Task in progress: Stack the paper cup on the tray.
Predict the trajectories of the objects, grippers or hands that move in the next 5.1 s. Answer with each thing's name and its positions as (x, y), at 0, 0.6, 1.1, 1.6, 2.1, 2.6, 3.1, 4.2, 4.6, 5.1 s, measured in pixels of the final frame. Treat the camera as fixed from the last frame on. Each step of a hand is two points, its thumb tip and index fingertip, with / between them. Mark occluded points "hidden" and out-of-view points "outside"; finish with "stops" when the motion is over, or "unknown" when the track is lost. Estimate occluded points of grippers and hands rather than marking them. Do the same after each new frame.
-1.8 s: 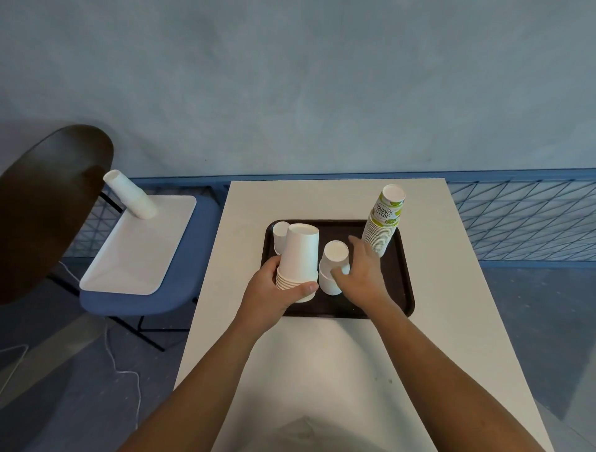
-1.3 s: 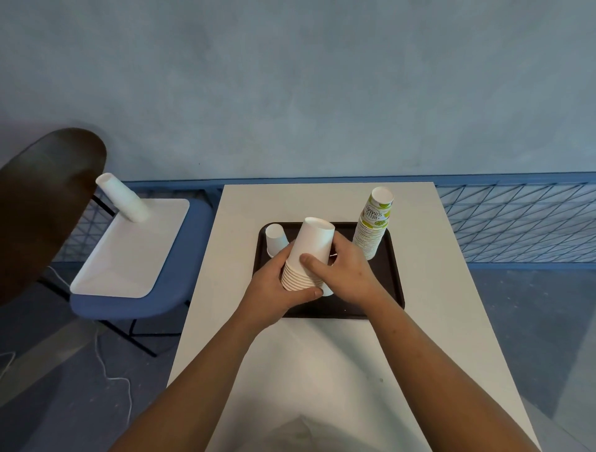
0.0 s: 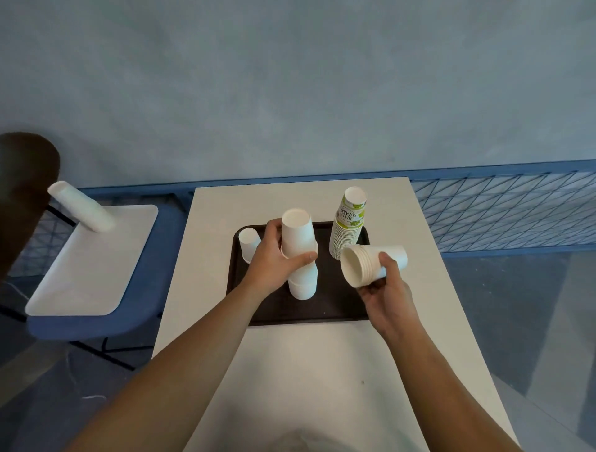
stack of wide white paper cups: (299, 238) (303, 268) (300, 266) (304, 264) (312, 265) stops
short stack of wide white cups: (372, 264) (356, 245) (300, 253) (305, 253) stops
stack of narrow white paper cups: (82, 207) (82, 207) (82, 207) (82, 207) (82, 207) (82, 207) (82, 207) (88, 221) (103, 246) (111, 241)
left hand: (315, 255)/(289, 223) (323, 288)/(296, 248) (299, 291)/(267, 247) (293, 285)/(264, 246) (210, 302)/(181, 268) (30, 319)/(7, 288) outside (74, 217)/(80, 197) (93, 270)/(101, 250) (102, 265)/(100, 244)
right hand: (377, 256)/(372, 260) (355, 238)/(360, 237) (291, 265)/(310, 242) (292, 265)/(317, 246) (259, 291)/(273, 279) (80, 306)/(97, 282) (43, 268)/(73, 239) (63, 228)/(86, 204) (61, 244)/(85, 225) (66, 231)/(95, 224)

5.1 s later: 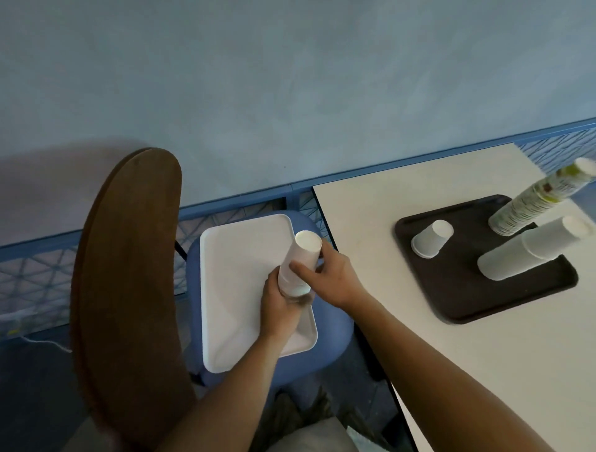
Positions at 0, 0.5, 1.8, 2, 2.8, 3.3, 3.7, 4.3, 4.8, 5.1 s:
stack of narrow white paper cups: (299, 266) (368, 268) (473, 294) (482, 284) (488, 283) (465, 270) (444, 261) (436, 259) (452, 260) (492, 262)
short stack of narrow white cups: hidden hidden (511, 288) (566, 287) outside (567, 197) (486, 209) (454, 237) (536, 243) hidden
left hand: (316, 295)/(291, 271) (391, 309)/(363, 277) (511, 357)/(459, 313) (507, 342)/(457, 305) (564, 312)/(506, 286) (538, 296)/(485, 274) (510, 286)/(463, 264) (497, 283)/(452, 262) (516, 287)/(470, 265) (561, 290)/(492, 264)
right hand: (293, 264)/(308, 249) (378, 279)/(392, 256) (539, 322)/(535, 278) (561, 299)/(568, 266) outside (565, 188)/(566, 197) (480, 212)/(487, 206) (452, 242)/(459, 227) (537, 243)/(523, 220) (555, 255)/(535, 239)

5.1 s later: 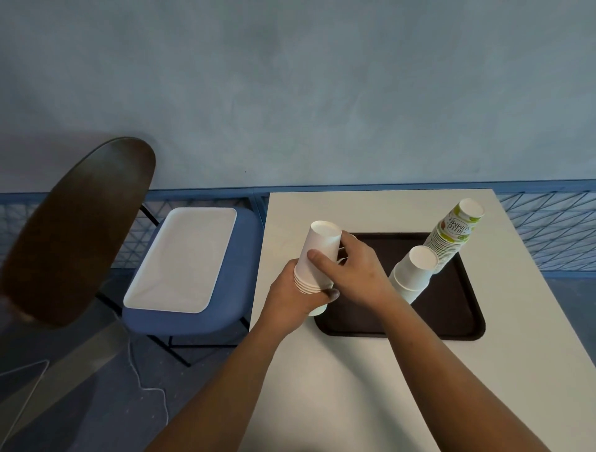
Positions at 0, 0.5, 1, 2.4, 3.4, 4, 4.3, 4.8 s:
stack of narrow white paper cups: (316, 264) (321, 268) (323, 273) (304, 259) (336, 270) (330, 283) (319, 267) (310, 255)
short stack of narrow white cups: (319, 252) (325, 255) (339, 244) (348, 251) (348, 251) (348, 251) (348, 251) hidden
short stack of narrow white cups: hidden hidden hidden hidden (341, 259) (366, 238) (392, 219) (350, 240)
left hand: (342, 294)/(314, 265) (339, 306)/(314, 272) (344, 301)/(317, 269) (324, 282)/(301, 259) (361, 310)/(332, 265) (354, 308)/(327, 266) (341, 294)/(315, 261) (332, 281)/(307, 251)
right hand: (312, 252)/(324, 242) (317, 263)/(327, 242) (332, 245)/(347, 232) (352, 241)/(363, 221) (332, 269)/(345, 249) (358, 236)/(365, 236) (388, 209)/(390, 217) (340, 240)/(361, 229)

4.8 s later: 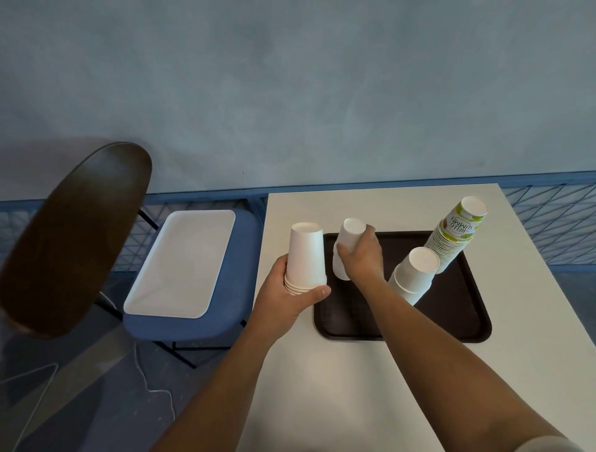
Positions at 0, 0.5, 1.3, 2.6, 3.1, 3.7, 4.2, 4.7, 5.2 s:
stack of wide white paper cups: (413, 276) (413, 276) (413, 276) (410, 280) (404, 276) (392, 265) (387, 257) (391, 259) (391, 259)
stack of narrow white paper cups: (305, 260) (305, 259) (345, 215) (354, 252) (354, 258) (348, 265) stops
left hand: (328, 288)/(302, 256) (325, 281)/(306, 253) (369, 227)/(332, 205) (364, 247)/(356, 219) (362, 251)/(357, 226) (353, 259)/(351, 232) (355, 260)/(352, 233) (372, 259)/(365, 216) (396, 257)/(403, 212)
right hand: (338, 243)/(360, 231) (353, 263)/(368, 240) (406, 260)/(416, 235) (411, 280)/(423, 241) (409, 272)/(420, 240) (400, 258)/(409, 226) (395, 251)/(405, 219) (419, 283)/(435, 244) (444, 283)/(449, 253)

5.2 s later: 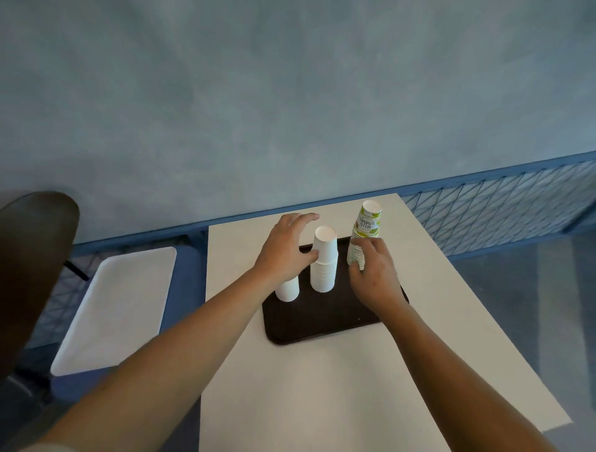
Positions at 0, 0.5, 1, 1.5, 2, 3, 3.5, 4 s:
stack of green printed paper cups: (364, 235) (365, 235) (363, 236) (361, 239) (366, 244) (373, 248) (376, 247) (379, 246)
left hand: (316, 250)/(315, 214) (332, 253)/(336, 213) (332, 255)/(338, 226) (339, 247)/(340, 227) (340, 247)/(340, 224) (340, 249)/(343, 225) (339, 250)/(344, 226) (338, 251)/(341, 219)
right hand: (355, 264)/(355, 240) (374, 226)/(375, 201) (369, 224)/(368, 192) (369, 224)/(362, 201) (371, 230)/(365, 207) (376, 236)/(369, 212) stops

